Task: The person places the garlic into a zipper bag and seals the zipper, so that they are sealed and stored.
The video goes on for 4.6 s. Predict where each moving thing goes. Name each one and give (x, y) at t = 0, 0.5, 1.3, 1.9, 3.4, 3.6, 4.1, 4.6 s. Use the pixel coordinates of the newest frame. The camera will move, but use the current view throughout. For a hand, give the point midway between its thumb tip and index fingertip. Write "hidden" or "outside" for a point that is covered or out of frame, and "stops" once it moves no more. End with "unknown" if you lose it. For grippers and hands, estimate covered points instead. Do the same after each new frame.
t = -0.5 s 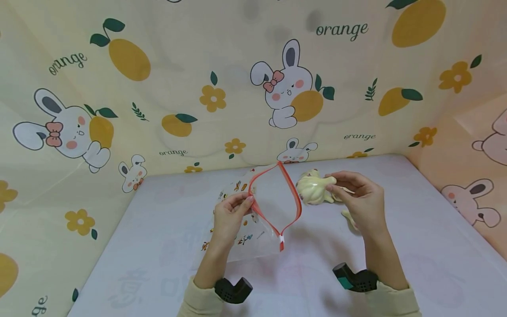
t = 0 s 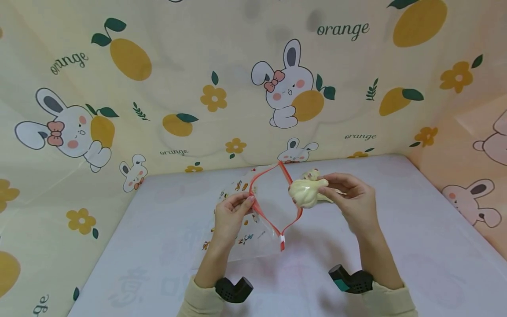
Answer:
cream garlic bulb: (303, 193) (298, 197) (293, 199) (293, 200) (244, 221) stops
right hand: (325, 184) (318, 187) (312, 189) (311, 190) (334, 186) (340, 188) (348, 192) (357, 195)

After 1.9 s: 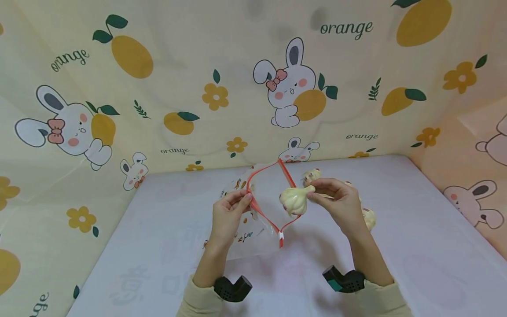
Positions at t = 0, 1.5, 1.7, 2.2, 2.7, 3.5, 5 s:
cream garlic bulb: (294, 200) (245, 221) stops
right hand: (313, 190) (336, 186) (341, 188) (350, 192) (359, 196) (364, 204) (364, 211)

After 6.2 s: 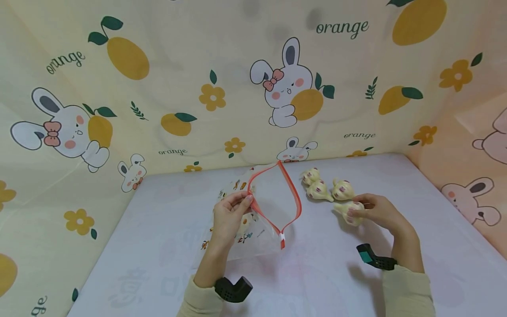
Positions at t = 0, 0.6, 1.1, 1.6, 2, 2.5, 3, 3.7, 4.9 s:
cream garlic bulb: (352, 212) (348, 208) (346, 204) (344, 202) (341, 200) (339, 198) (336, 197) (331, 197) (318, 196)
right hand: (354, 206) (350, 201) (349, 199) (346, 196) (344, 194) (343, 191) (340, 190) (335, 190) (324, 191)

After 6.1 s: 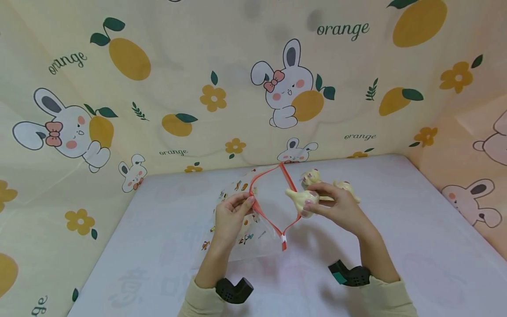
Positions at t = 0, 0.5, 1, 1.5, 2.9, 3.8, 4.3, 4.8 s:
clear printed zipper bag with red seal: (255, 216) (255, 215) (255, 215) (256, 216) (250, 211) (236, 206) stops
cream garlic bulb: (305, 203) (301, 205) (298, 205) (252, 229) hidden hidden hidden hidden
left hand: (258, 197) (259, 198) (258, 197) (259, 198) (260, 198) (244, 190) (245, 193) (249, 194)
right hand: (311, 198) (306, 200) (305, 201) (315, 197) (348, 181) (350, 184) (349, 187) (347, 188)

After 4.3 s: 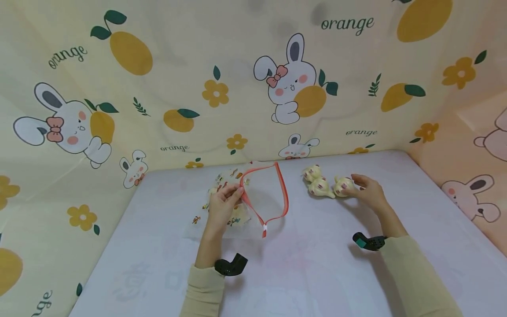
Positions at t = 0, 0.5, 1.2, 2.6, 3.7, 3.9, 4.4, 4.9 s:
clear printed zipper bag with red seal: (239, 203) (241, 204) (241, 203) (243, 204) (248, 203) stops
cream garlic bulb: (344, 187) (343, 186) (344, 186) (331, 185) (314, 182) (310, 184) (297, 188) (292, 191)
left hand: (248, 189) (252, 190) (251, 190) (252, 189) (257, 190) stops
right hand: (350, 183) (348, 184) (349, 183) (336, 183) (320, 182) (315, 183) (303, 188) (299, 191)

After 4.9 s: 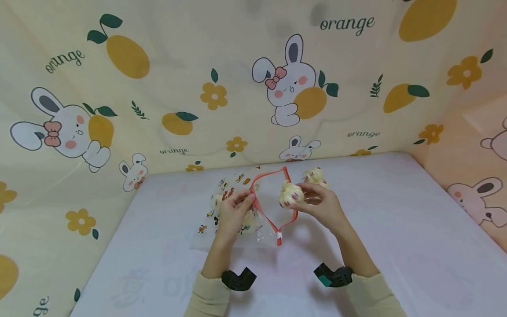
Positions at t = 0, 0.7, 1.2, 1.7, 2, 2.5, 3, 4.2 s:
cream garlic bulb: (292, 195) (287, 198) (281, 199) (270, 212) stops
right hand: (299, 195) (295, 196) (296, 194) (306, 191) (317, 190) (326, 189) stops

